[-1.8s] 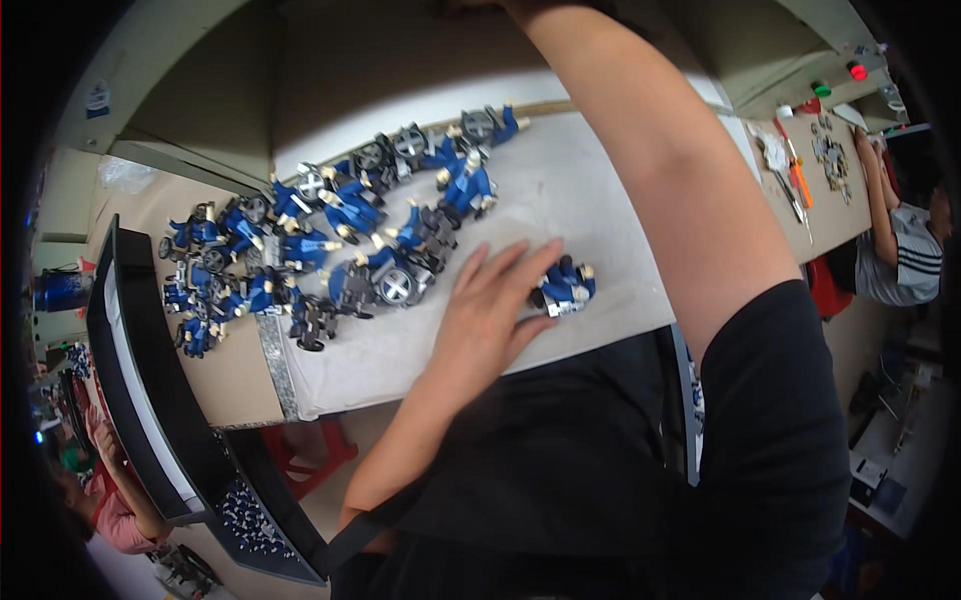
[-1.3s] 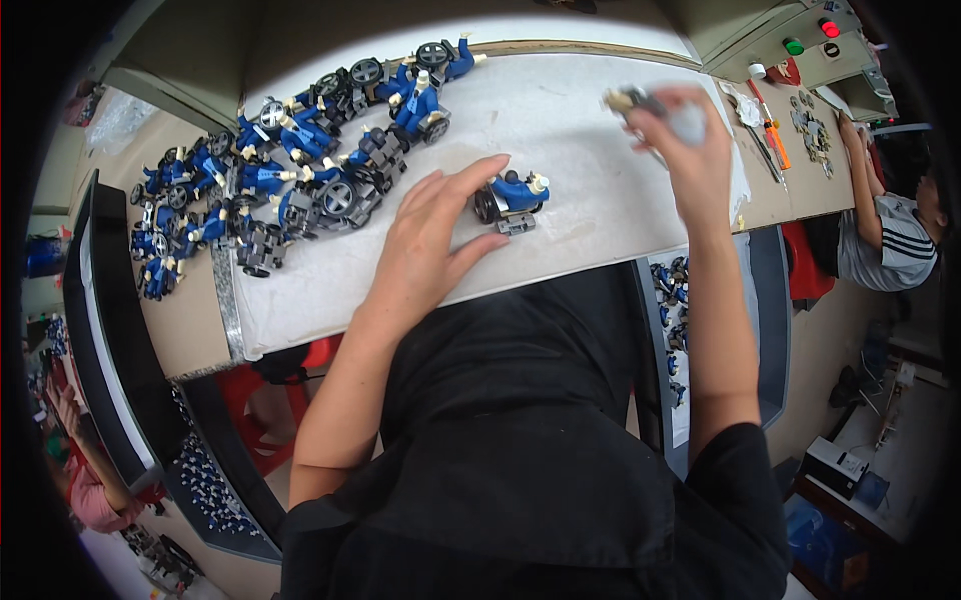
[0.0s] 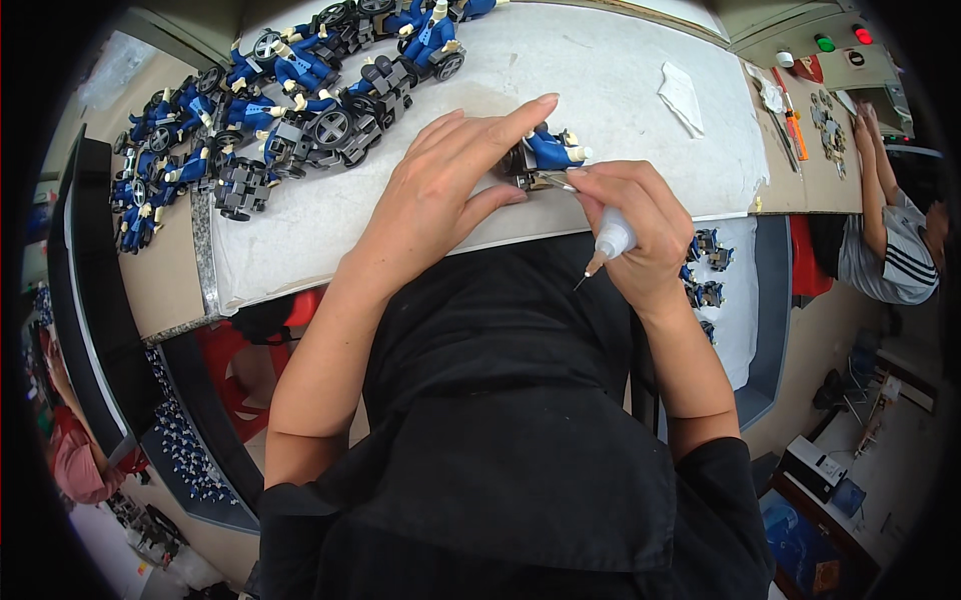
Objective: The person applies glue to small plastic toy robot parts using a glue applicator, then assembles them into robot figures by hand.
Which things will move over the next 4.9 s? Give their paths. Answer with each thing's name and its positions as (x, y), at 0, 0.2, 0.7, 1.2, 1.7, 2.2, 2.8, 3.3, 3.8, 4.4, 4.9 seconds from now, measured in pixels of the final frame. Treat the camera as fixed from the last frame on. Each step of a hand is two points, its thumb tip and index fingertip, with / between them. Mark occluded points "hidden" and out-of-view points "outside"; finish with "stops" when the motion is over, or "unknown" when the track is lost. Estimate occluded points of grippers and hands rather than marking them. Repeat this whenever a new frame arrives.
white glue bottle with needle tip: (613, 237) (595, 239) (575, 231) (556, 179) (596, 197) (639, 238) (632, 248) (627, 258) (577, 336) (579, 322) (586, 329)
blue toy figure in wheelchair: (544, 156) (535, 151) (533, 150) (515, 138) (529, 138) (583, 195) (581, 205) (545, 282) (525, 364) (525, 348) (519, 295)
gray and tan toy backrest: (556, 180) (548, 177) (538, 176) (539, 156) (539, 133) (587, 180) (594, 197) (570, 280) (540, 361) (542, 343) (526, 289)
left hand: (518, 201)/(549, 107) (512, 194)/(541, 101) (514, 191)/(534, 108) (520, 170)/(517, 123) (546, 164)/(529, 117) (592, 179)/(593, 159) (581, 242)/(551, 136) (528, 334)/(564, 252) (508, 400)/(533, 342) (524, 379)/(534, 327) (513, 350)/(495, 264)
right hand: (579, 199)/(576, 174) (573, 196)/(569, 170) (573, 191)/(558, 171) (569, 168)/(546, 153) (575, 186)/(572, 116) (572, 243)/(613, 142) (563, 244)/(622, 157) (569, 308)/(568, 236) (538, 380)/(542, 350) (533, 359)/(537, 335) (532, 338)/(552, 252)

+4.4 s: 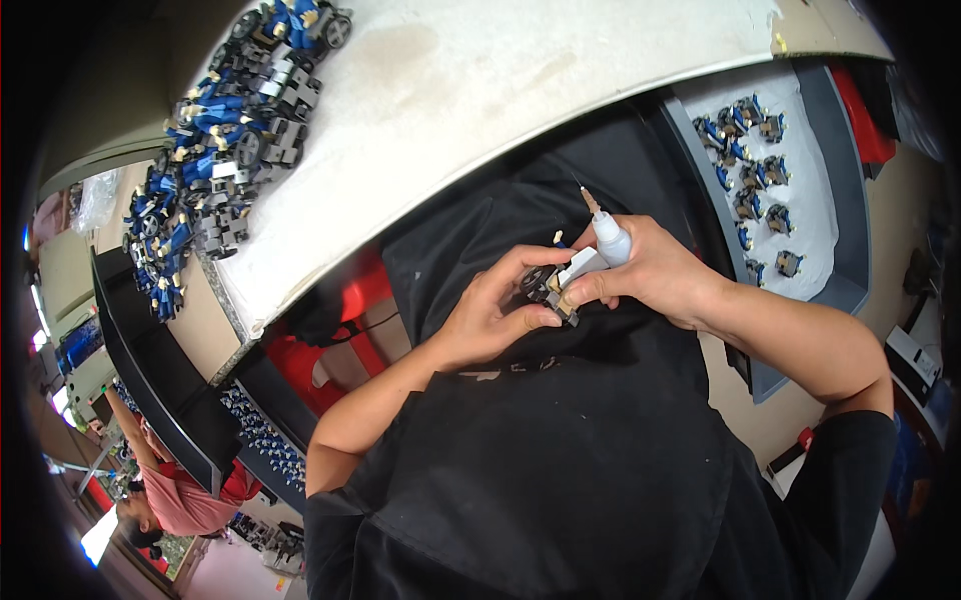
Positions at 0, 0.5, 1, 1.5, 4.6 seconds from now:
white glue bottle with needle tip: (611, 240) (597, 250) (571, 264) (580, 251) (726, 81)
blue toy figure in wheelchair: (556, 285) (507, 230) (484, 260) (503, 236) hidden
gray and tan toy backrest: (574, 274) (513, 222) (484, 249) (506, 224) hidden
left hand: (563, 321)/(562, 258) (527, 294)/(470, 205) (512, 301)/(462, 198) (526, 297)/(472, 182) (515, 42)/(477, 18)
right hand: (564, 297)/(569, 267) (544, 275)/(515, 171) (529, 289)/(488, 197) (530, 285)/(507, 191) (684, 56)/(682, 49)

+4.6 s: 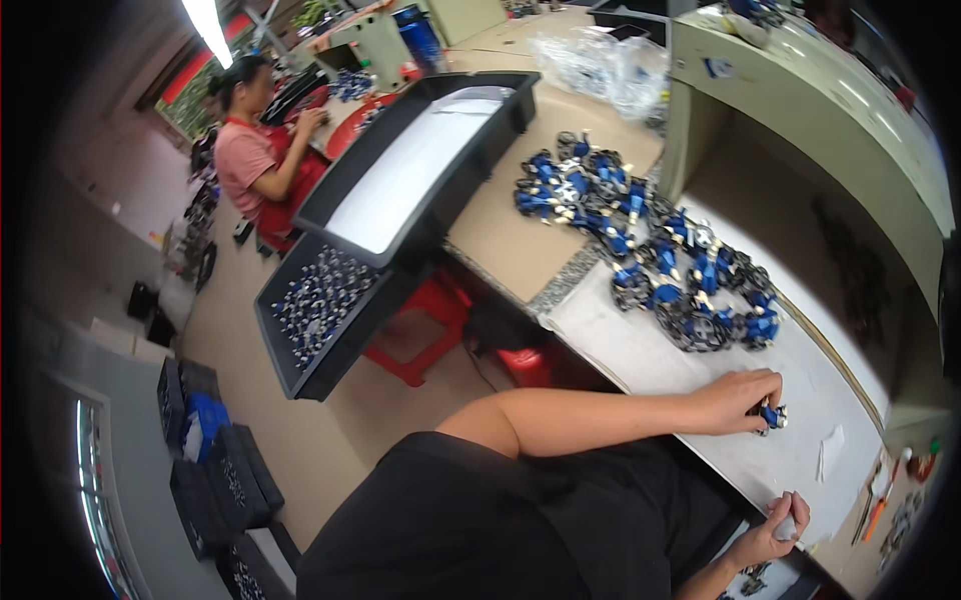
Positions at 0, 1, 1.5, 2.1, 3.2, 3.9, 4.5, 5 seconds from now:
white glue bottle with needle tip: (785, 525) (786, 497) (775, 519) (745, 495) (741, 486) stops
blue toy figure in wheelchair: (770, 415) (753, 396) (749, 400) (756, 397) hidden hidden hidden (754, 400)
left hand: (763, 424)/(772, 400) (728, 417)/(768, 362) (721, 418)/(765, 369) (729, 413)/(764, 375) unknown
right hand: (788, 499)/(791, 496) (770, 488)/(798, 483) (761, 512)/(792, 502) (726, 481)/(758, 488) (719, 471)/(750, 480) stops

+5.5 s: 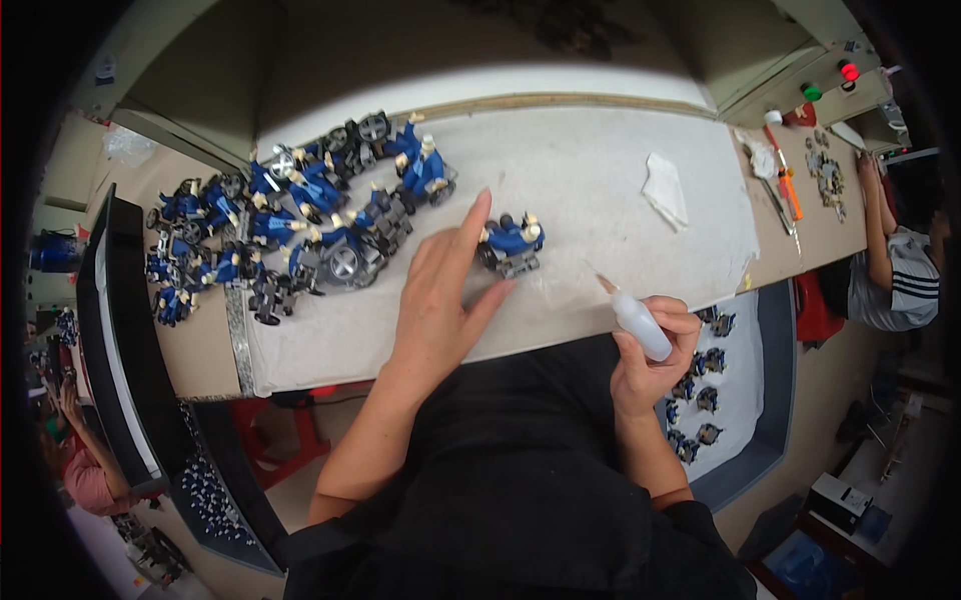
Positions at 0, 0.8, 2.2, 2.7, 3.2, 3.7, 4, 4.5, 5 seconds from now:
white glue bottle with needle tip: (641, 325) hidden (636, 315) (629, 312) (601, 324) (589, 325) (589, 324) (587, 323) (587, 315)
blue toy figure in wheelchair: (510, 244) (534, 272) (526, 250) (528, 252) (527, 253) (528, 250) (528, 250) (528, 250) hidden
gray and tan toy backrest: hidden hidden (599, 293) (583, 275) (553, 281) (541, 277) stops
left hand: (505, 286)/(485, 195) (513, 307)/(525, 240) (511, 287)/(514, 212) (510, 287)/(516, 220) stops
right hand: (612, 326)/(655, 310) (448, 8)/outside (602, 299)/(603, 284) (591, 286)/(600, 275) (569, 284)/(565, 278) (555, 288)/(552, 276) (555, 289)/(552, 275) (555, 289)/(549, 274) (555, 277)/(550, 264)

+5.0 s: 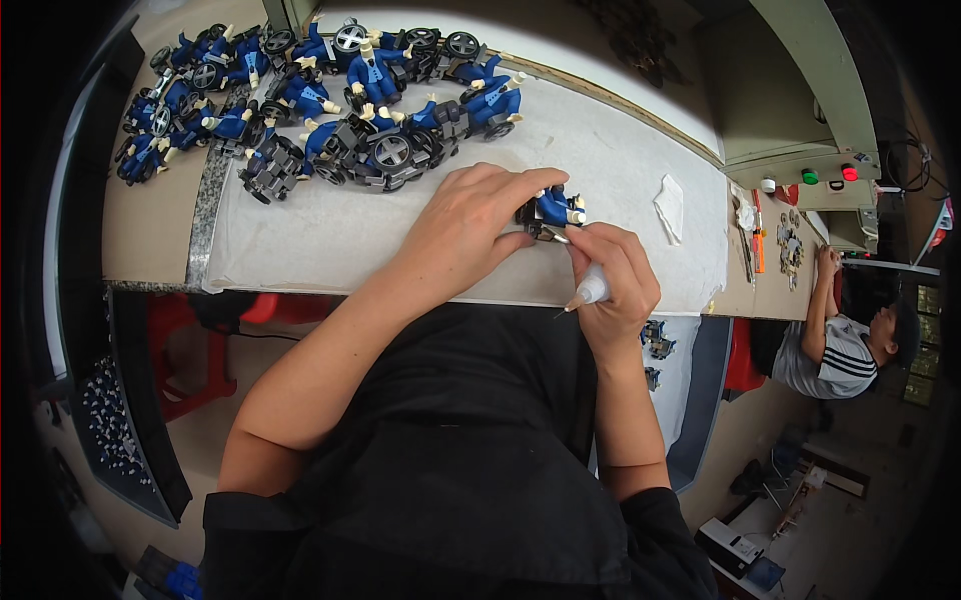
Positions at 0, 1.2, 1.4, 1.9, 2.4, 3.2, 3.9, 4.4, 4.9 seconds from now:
white glue bottle with needle tip: (593, 286) (569, 222) (565, 211) (658, 293) (627, 336) (641, 361) (546, 414) (588, 411) (583, 401)
blue toy figure in wheelchair: hidden (540, 188) (532, 180) (601, 258) (593, 294) (563, 343) (492, 423) (548, 369) (543, 364)
gray and tan toy backrest: (556, 234) hidden hidden (612, 247) (599, 283) (578, 340) (509, 422) (555, 363) (551, 358)
right hand: (568, 246)/(576, 230) (578, 225)/(564, 210) (572, 220)/(563, 203) (608, 284)/(644, 229) (571, 328)/(629, 259) (581, 381)/(607, 309) (500, 437)/(515, 410) (541, 414)/(587, 339) (537, 395)/(582, 335)

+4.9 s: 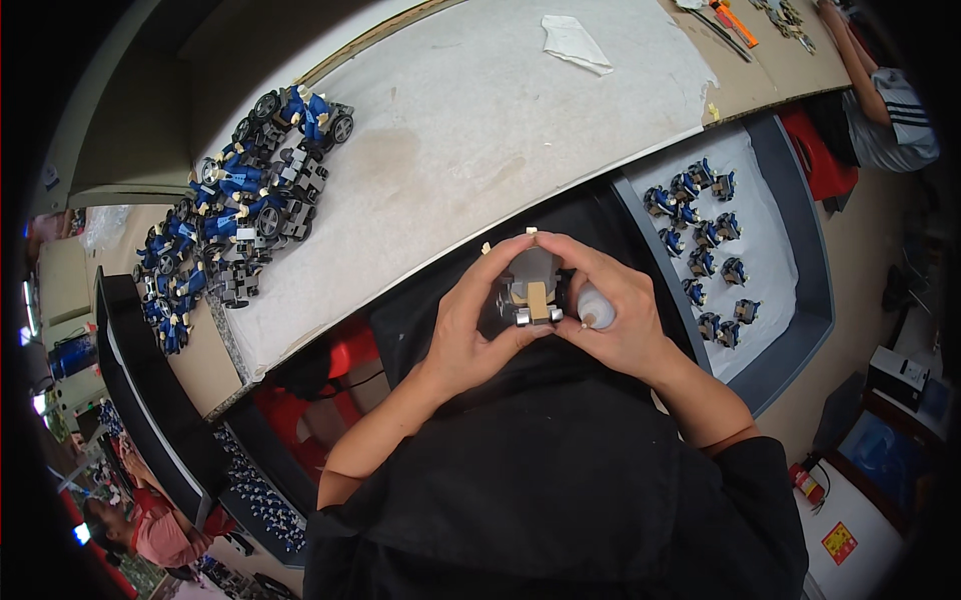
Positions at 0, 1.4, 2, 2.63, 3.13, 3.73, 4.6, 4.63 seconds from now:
white glue bottle with needle tip: (595, 307) (780, 238) (596, 151) (537, 180) (529, 182) stops
blue toy figure in wheelchair: (320, 118) (309, 130) (401, 128) (417, 128) stops
left hand: (547, 333)/(522, 237) (334, 104)/(310, 72) (422, 165)/(381, 86) (424, 167)/(380, 103) stops
right hand: (547, 323)/(541, 240) (763, 219)/(776, 212) (590, 164)/(586, 118) (508, 199)/(531, 160) (508, 197)/(524, 161) (509, 195)/(523, 158) (503, 201)/(521, 163) (501, 200)/(521, 164)

